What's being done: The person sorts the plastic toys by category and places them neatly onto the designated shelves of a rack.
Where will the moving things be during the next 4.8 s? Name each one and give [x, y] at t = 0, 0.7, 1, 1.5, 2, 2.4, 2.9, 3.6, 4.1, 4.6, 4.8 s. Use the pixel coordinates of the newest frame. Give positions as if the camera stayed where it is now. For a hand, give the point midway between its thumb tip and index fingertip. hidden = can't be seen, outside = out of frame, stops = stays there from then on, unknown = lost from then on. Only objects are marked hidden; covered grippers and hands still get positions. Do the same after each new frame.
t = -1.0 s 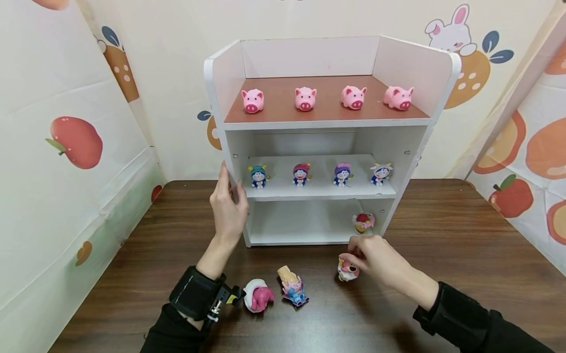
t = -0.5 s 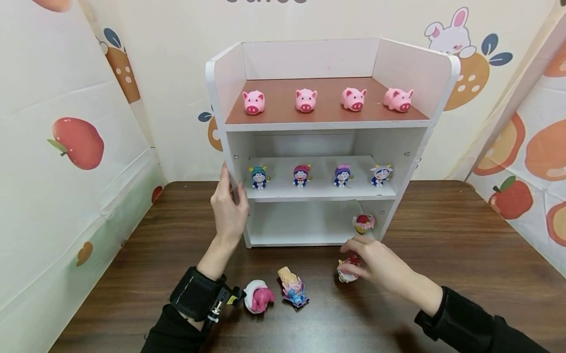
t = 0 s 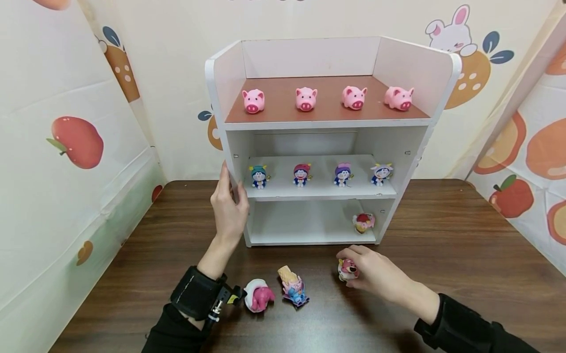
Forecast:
pink bear figurine with red hat: [347, 269] [341, 262] [338, 248] [335, 227] [332, 218] stops
right hand: [343, 273] [339, 266] [335, 252] [332, 230] [329, 224] [328, 222] [328, 219] [305, 262] [288, 283] stops

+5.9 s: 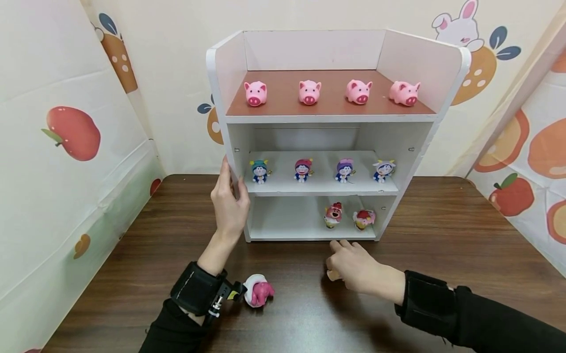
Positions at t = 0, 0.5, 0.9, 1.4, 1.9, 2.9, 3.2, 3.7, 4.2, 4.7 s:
blue ice cream cone figurine: [334, 274] [332, 275] [330, 276] [332, 271] [332, 270] [305, 237] [300, 227] [297, 219] stops
right hand: [338, 280] [327, 278] [323, 273] [327, 265] [330, 266] [301, 234] [296, 224] [293, 216] [291, 214] [298, 211]

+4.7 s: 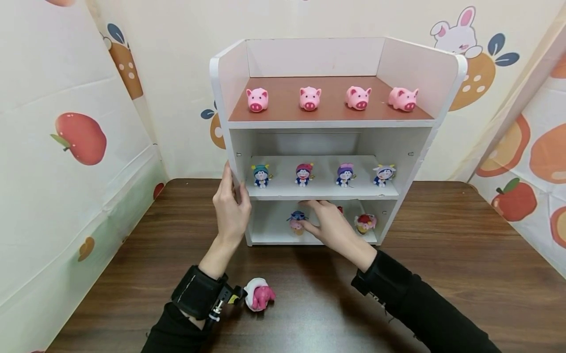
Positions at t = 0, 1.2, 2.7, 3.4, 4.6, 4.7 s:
left hand: [237, 172] [237, 172] [237, 184] [268, 250] [259, 296] [259, 295]
right hand: [299, 214] [412, 176] [414, 157] stops

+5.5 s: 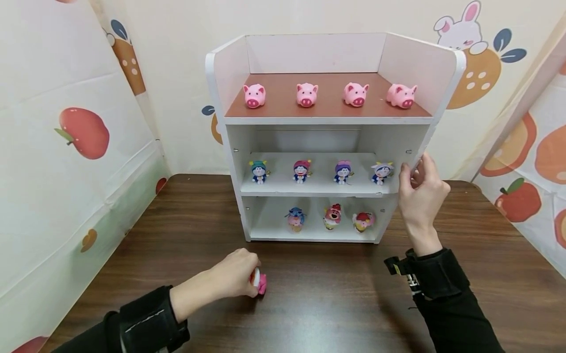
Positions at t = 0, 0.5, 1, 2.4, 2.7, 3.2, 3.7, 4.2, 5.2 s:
pink, white and orange dessert figurine: [258, 281] [268, 278] [277, 276] [271, 273] [270, 266] [270, 241] [274, 223] stops
left hand: [252, 286] [271, 290] [275, 284] [274, 268] [272, 263] [270, 237] [271, 222] [265, 218] [267, 219]

